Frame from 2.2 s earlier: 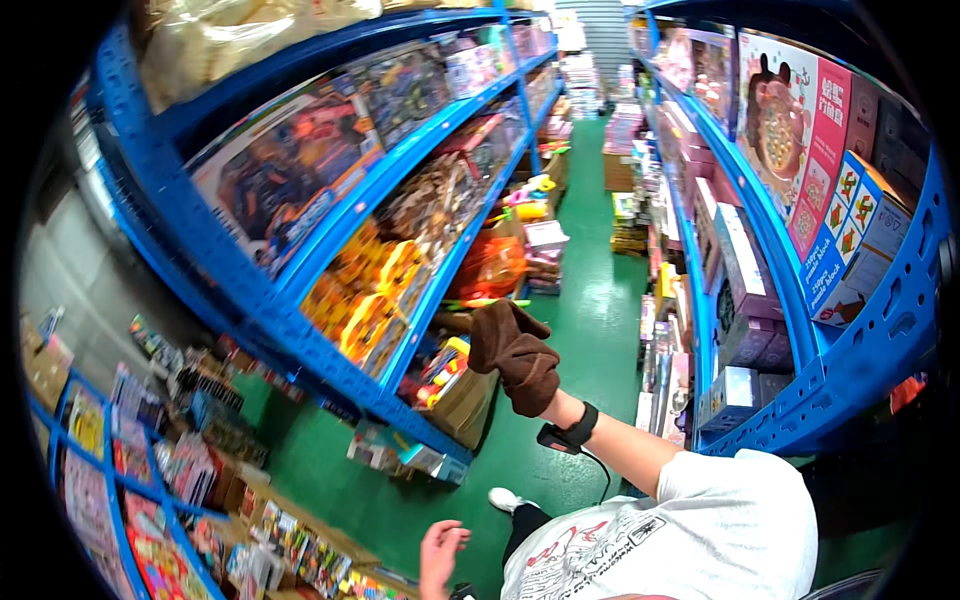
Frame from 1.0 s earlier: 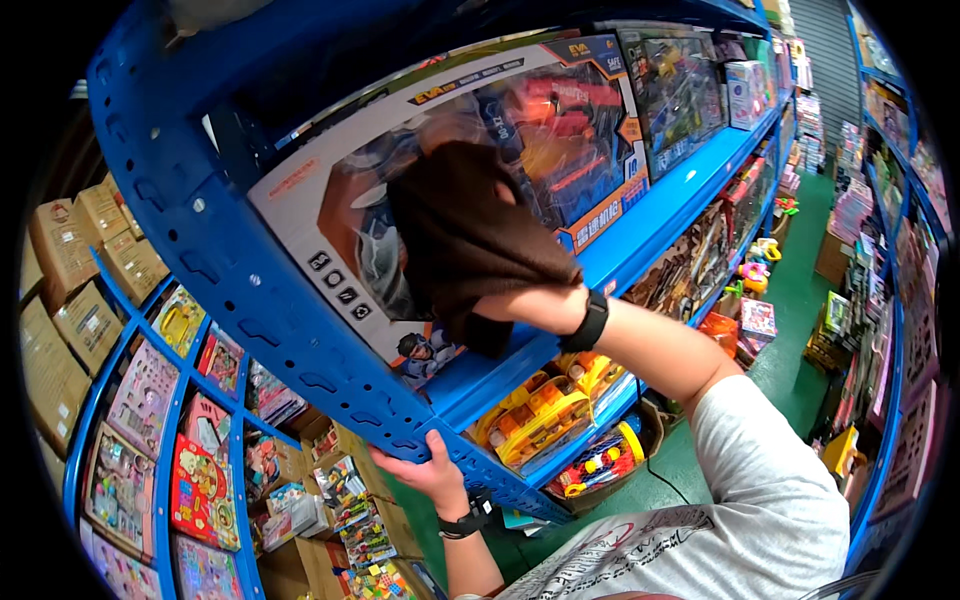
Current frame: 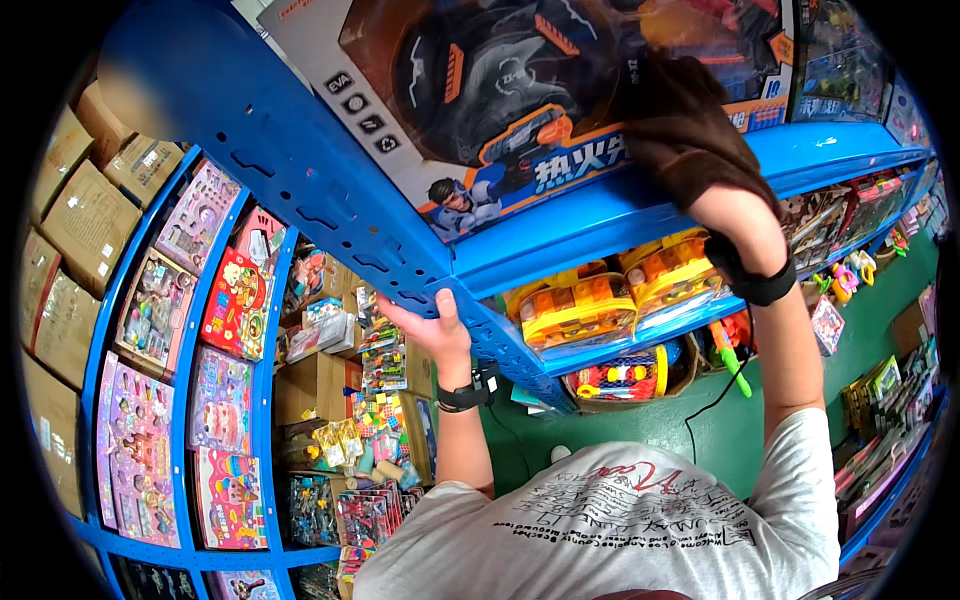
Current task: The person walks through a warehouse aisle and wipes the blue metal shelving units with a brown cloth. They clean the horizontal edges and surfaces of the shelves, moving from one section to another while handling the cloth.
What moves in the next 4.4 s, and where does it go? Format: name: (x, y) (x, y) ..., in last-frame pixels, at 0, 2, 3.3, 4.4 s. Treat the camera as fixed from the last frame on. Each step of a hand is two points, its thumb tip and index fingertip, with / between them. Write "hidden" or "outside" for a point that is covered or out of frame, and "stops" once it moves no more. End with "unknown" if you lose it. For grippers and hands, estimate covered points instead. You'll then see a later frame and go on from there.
brown cloth: (687, 132) (848, 127) (877, 155) hidden
left hand: (444, 286)/(380, 274) (807, 221)/(806, 203) (826, 138)/(808, 125) (851, 261)/(850, 262)
right hand: (657, 148)/(638, 124) (870, 137)/(865, 127) (871, 133)/(874, 143) unknown

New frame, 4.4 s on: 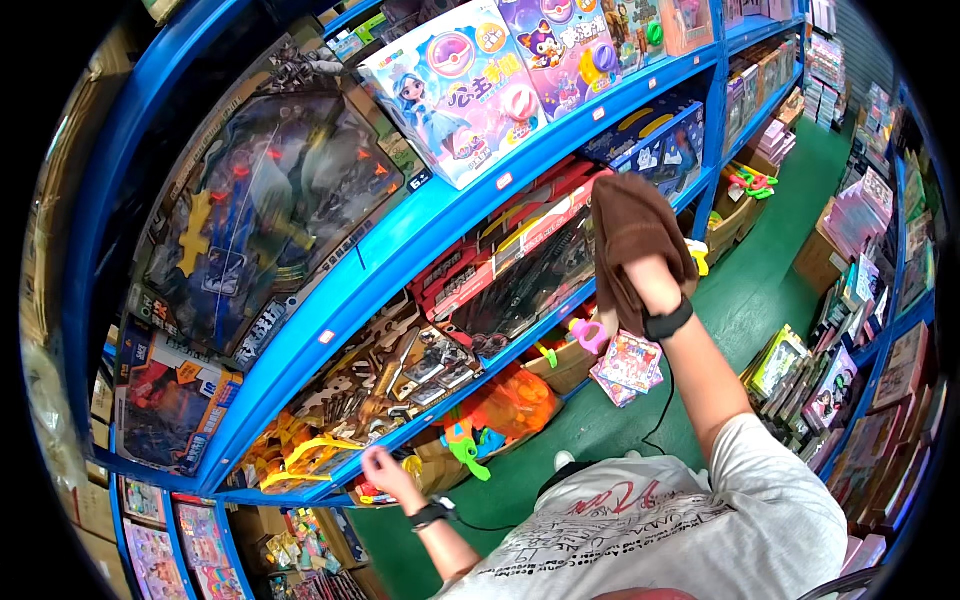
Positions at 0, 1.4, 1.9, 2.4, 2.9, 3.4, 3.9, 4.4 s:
brown cloth: (638, 237) (573, 132) (567, 134) (566, 141) (570, 144) (481, 236) (457, 251) (571, 193)
left hand: (376, 442)/(378, 443) (489, 396)/(491, 393) (518, 394)/(519, 390) (514, 380)/(515, 376) (450, 336)/(452, 333) (405, 255)/(384, 246) (393, 257)/(382, 243) (399, 252)/(387, 240)
right hand: (594, 200)/(595, 173) (554, 116)/(552, 103) (543, 135)/(529, 109) (529, 136)/(521, 122) (542, 167)/(539, 135) (457, 262)/(441, 232) (439, 272)/(421, 248) (548, 193)/(535, 180)

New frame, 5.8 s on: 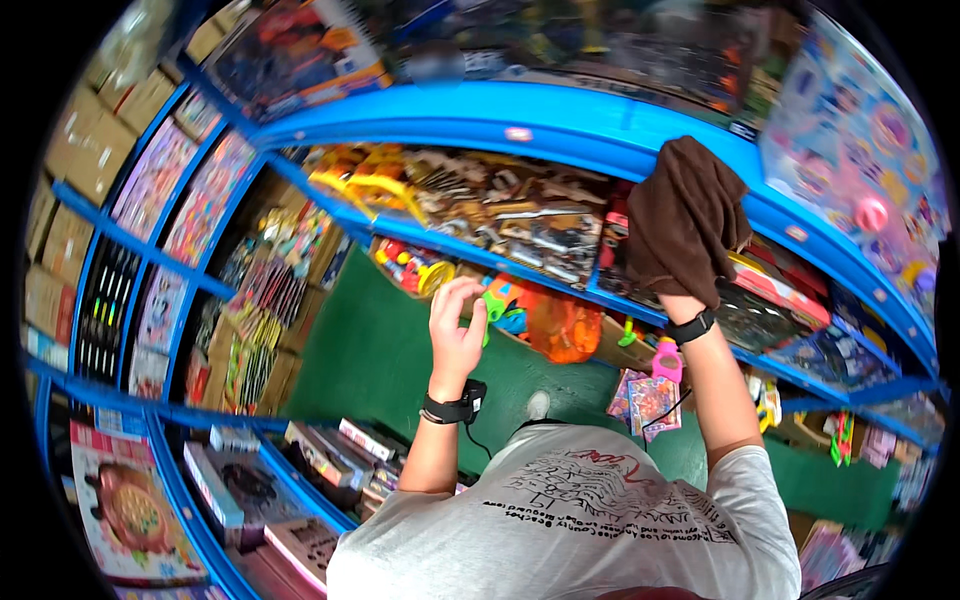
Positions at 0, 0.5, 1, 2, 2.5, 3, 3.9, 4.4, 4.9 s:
brown cloth: (686, 217) (429, 139) (334, 149) (369, 137) (646, 180) (838, 306) (902, 352) (784, 455) (735, 415)
left hand: (479, 297)/(479, 286) (398, 344)/(400, 338) (357, 378)/(359, 371) (394, 373)/(397, 366) (511, 271)/(513, 258) (639, 107)/(624, 79) (633, 138)/(616, 110) (579, 331)/(573, 314) (527, 383)/(530, 376)
right hand: (639, 214)/(659, 181) (398, 156)/(398, 124) (308, 167)/(308, 149) (339, 142)/(342, 136) (609, 196)/(605, 179) (806, 282)/(810, 269) (882, 326)/(885, 320) (782, 433)/(792, 420) (760, 379)/(740, 370)

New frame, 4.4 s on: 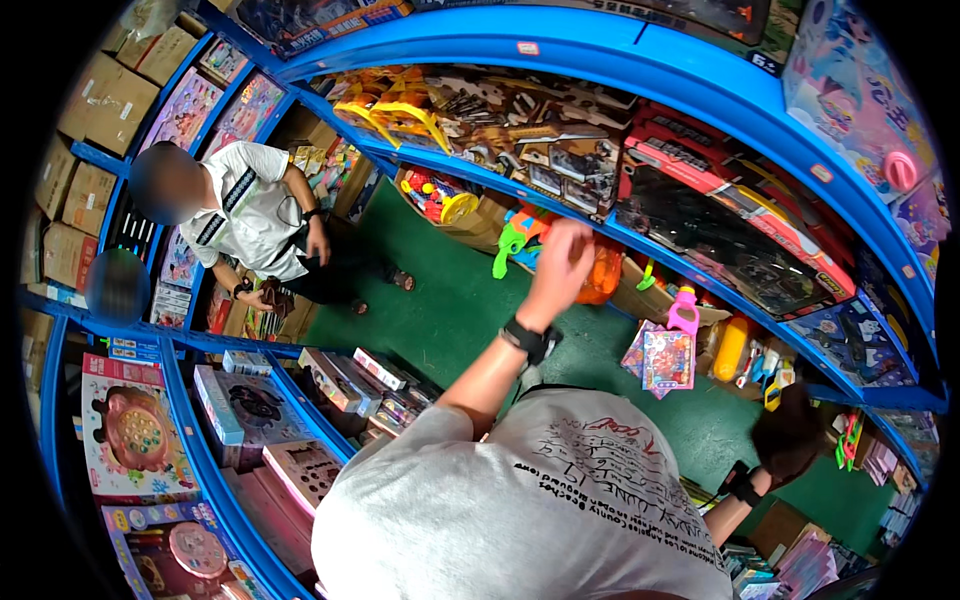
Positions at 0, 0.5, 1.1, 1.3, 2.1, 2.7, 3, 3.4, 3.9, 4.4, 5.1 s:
brown cloth: (789, 435) (746, 372) (641, 349) (660, 365) (798, 450) (926, 335) (934, 363) (880, 465) hidden hidden (898, 412)
left hand: (591, 247)/(586, 229) (536, 300)/(539, 294) (489, 311)/(495, 306) (511, 304)/(516, 301) (696, 391)/(699, 387) (765, 378)/(767, 376) (804, 390)/(803, 390) (846, 444)/(849, 442) (854, 552)/(852, 551) unknown
right hand: (791, 410)/(803, 398) (776, 336)/(756, 325) (671, 312)/(657, 329) (693, 328)/(679, 346) (803, 423)/(818, 414) (939, 312)/(941, 306) unknown

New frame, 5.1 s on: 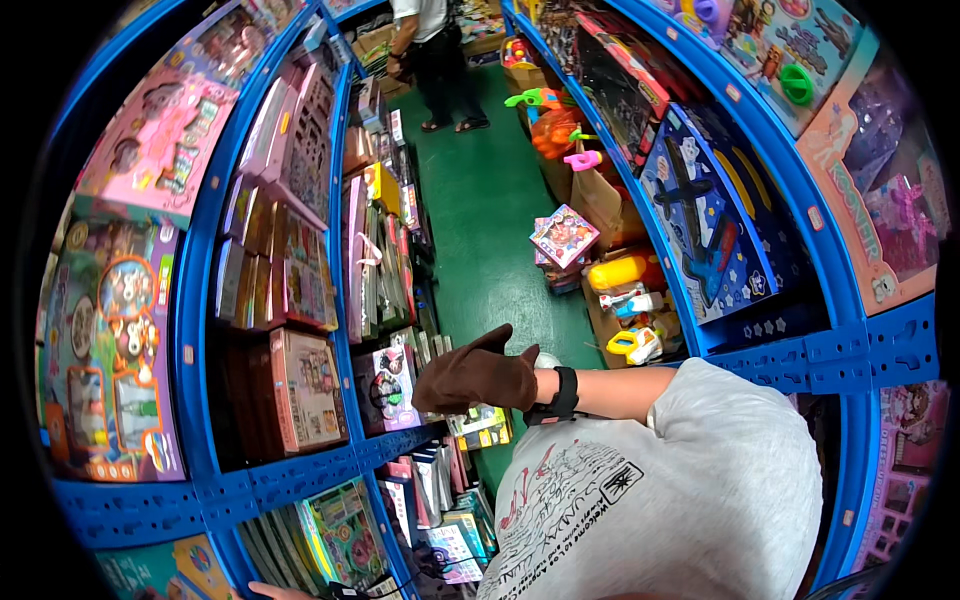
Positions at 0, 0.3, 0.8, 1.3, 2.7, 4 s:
brown cloth: (474, 376) (476, 323) (380, 298) (210, 401) hidden (302, 132)
left hand: (243, 582)/(227, 588) (228, 557)/(224, 572) (237, 578)/(228, 593) (250, 596)/outside (246, 559)/(230, 571) (274, 151)/(261, 144)
right hand: (492, 376)/(478, 397) (438, 332)/(434, 346) (355, 329)/(354, 329) (227, 434)/(199, 414) unknown

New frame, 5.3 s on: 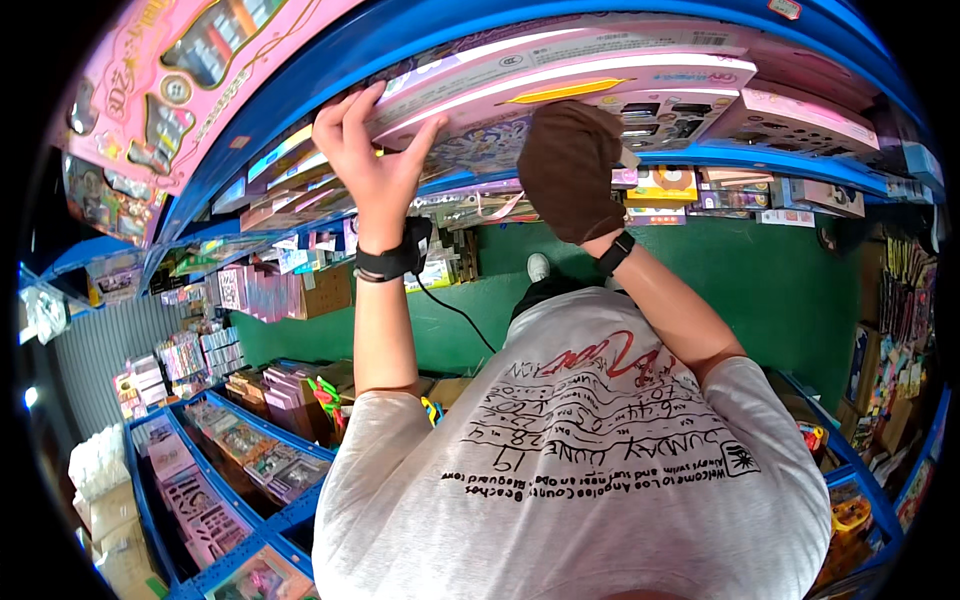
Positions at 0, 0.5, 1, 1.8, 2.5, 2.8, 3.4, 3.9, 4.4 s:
brown cloth: (571, 169) (543, 213) (718, 311) (835, 458) (886, 413) (929, 353) hidden hidden hidden
left hand: (440, 114)/(382, 81) (441, 116)/(384, 81) (422, 135)/(403, 123) (814, 357)/(822, 349) (908, 373)/(913, 370) (925, 345)/(926, 355) unknown
right hand: (542, 162)/(543, 134) (525, 203)/(511, 175) (706, 283)/(719, 262) (845, 430)/(842, 431) (886, 391)/(898, 393) (930, 334)/(935, 328) unknown

